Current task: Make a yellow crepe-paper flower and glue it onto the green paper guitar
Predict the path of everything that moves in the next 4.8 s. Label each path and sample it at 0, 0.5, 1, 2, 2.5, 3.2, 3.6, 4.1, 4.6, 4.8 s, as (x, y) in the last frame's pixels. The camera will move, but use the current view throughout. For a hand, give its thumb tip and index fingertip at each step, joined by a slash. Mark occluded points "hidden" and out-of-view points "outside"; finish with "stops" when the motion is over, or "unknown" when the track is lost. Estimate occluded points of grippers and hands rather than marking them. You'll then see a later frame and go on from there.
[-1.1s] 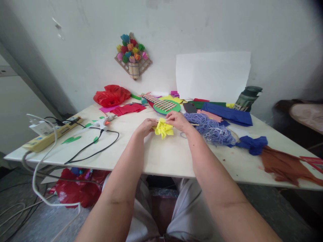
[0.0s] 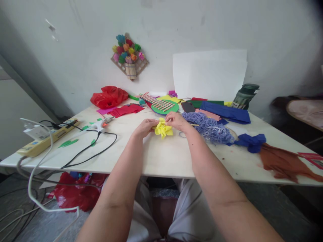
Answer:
yellow crepe-paper flower: (164, 128) (163, 128) (162, 129) (158, 126) (159, 126) (101, 117) (59, 119) (42, 104) (136, 114) (144, 120)
thin wooden stick: (180, 123) (180, 122) (179, 122) (175, 121) (175, 119) (103, 107) (62, 101) (31, 75) (143, 102) (150, 111)
white hot glue gun: (102, 123) (102, 123) (102, 123) (102, 123) (102, 123) (98, 122) (97, 122) (104, 109) (161, 109) (168, 111)
left hand: (162, 122)/(161, 125) (161, 121)/(162, 123) (162, 125)/(161, 123) (159, 121)/(158, 120) (160, 122)/(158, 121) (96, 114)/(95, 113) (50, 117)/(49, 118) (28, 106)/(27, 104) (133, 111)/(132, 112) (142, 116)/(141, 116)
right hand: (165, 124)/(165, 124) (165, 123)/(164, 124) (164, 122)/(163, 123) (163, 120)/(158, 122) (162, 120)/(159, 121) (130, 116)/(128, 112) (93, 132)/(101, 125) (115, 118)/(115, 113) (161, 115)/(163, 113) (163, 115)/(166, 116)

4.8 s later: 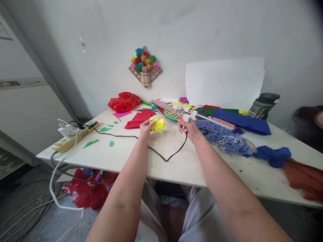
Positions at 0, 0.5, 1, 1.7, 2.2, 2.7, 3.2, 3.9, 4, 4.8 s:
yellow crepe-paper flower: (158, 125) (158, 126) (159, 127) (158, 126) (149, 119) (160, 126) (164, 129) stops
thin wooden stick: (165, 117) (164, 118) (163, 119) (162, 119) (154, 109) (168, 117) (171, 123) stops
white hot glue gun: (187, 118) (176, 121) (171, 124) (171, 124) (167, 127) (174, 131) stops
left hand: (157, 121)/(155, 121) (156, 122)/(155, 122) (157, 122)/(156, 121) (156, 122)/(154, 121) (146, 118)/(145, 117) (157, 122)/(156, 120) (162, 125)/(162, 123) (160, 124)/(160, 122) stops
right hand: (178, 121)/(180, 122) (170, 125)/(173, 129) (167, 127)/(172, 131) (167, 127)/(171, 130) (172, 129)/(172, 125) (174, 121)/(175, 115) (172, 124)/(171, 122) (173, 122)/(174, 122) (174, 121)/(174, 122) (179, 119)/(180, 122)

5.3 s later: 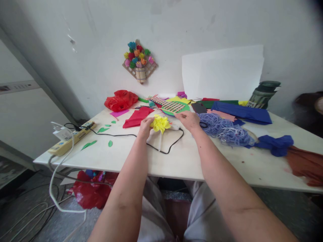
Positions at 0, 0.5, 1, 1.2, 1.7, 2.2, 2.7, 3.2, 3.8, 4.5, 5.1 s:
yellow crepe-paper flower: (160, 124) (160, 125) (159, 126) (160, 127) (162, 129) (163, 130) (162, 129) stops
thin wooden stick: (171, 114) (171, 118) (172, 120) (173, 120) (171, 121) (173, 122) (173, 122) (173, 123) (174, 123) (176, 123) (177, 123)
left hand: (154, 118)/(156, 119) (155, 119)/(156, 119) (155, 118)/(155, 120) (156, 118)/(157, 121) (155, 118)/(158, 122) (159, 119)/(161, 122) (158, 119)/(159, 121) (158, 122)/(158, 123) stops
right hand: (175, 114)/(177, 118) (176, 116)/(179, 121) (177, 118)/(180, 122) (177, 119)/(179, 123) (173, 122)/(173, 122) (170, 123)/(165, 121) (168, 123)/(162, 120) (167, 123)/(162, 121) (168, 122)/(162, 115) (164, 123)/(163, 123) (163, 121)/(162, 121)

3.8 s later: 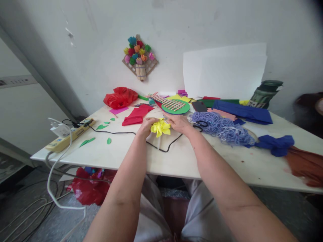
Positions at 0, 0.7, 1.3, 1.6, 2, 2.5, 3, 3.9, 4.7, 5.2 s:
right hand: (168, 121)/(162, 113) (164, 121)/(163, 121) (163, 119)/(161, 119) (163, 119)/(162, 121) (163, 119)/(164, 122) (163, 120)/(164, 122) (166, 119)/(162, 115) (165, 120)/(163, 120) stops

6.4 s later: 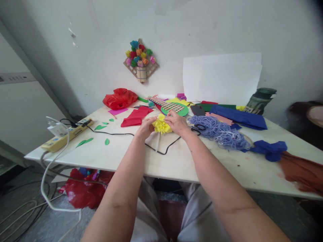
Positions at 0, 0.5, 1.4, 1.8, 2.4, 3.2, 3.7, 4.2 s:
left hand: (158, 118)/(158, 119) (164, 125)/(162, 121) (158, 119)/(160, 120) (159, 118)/(160, 120) (161, 119)/(161, 122) (158, 116)/(161, 117) (162, 123)/(160, 119) (158, 121)/(156, 118)

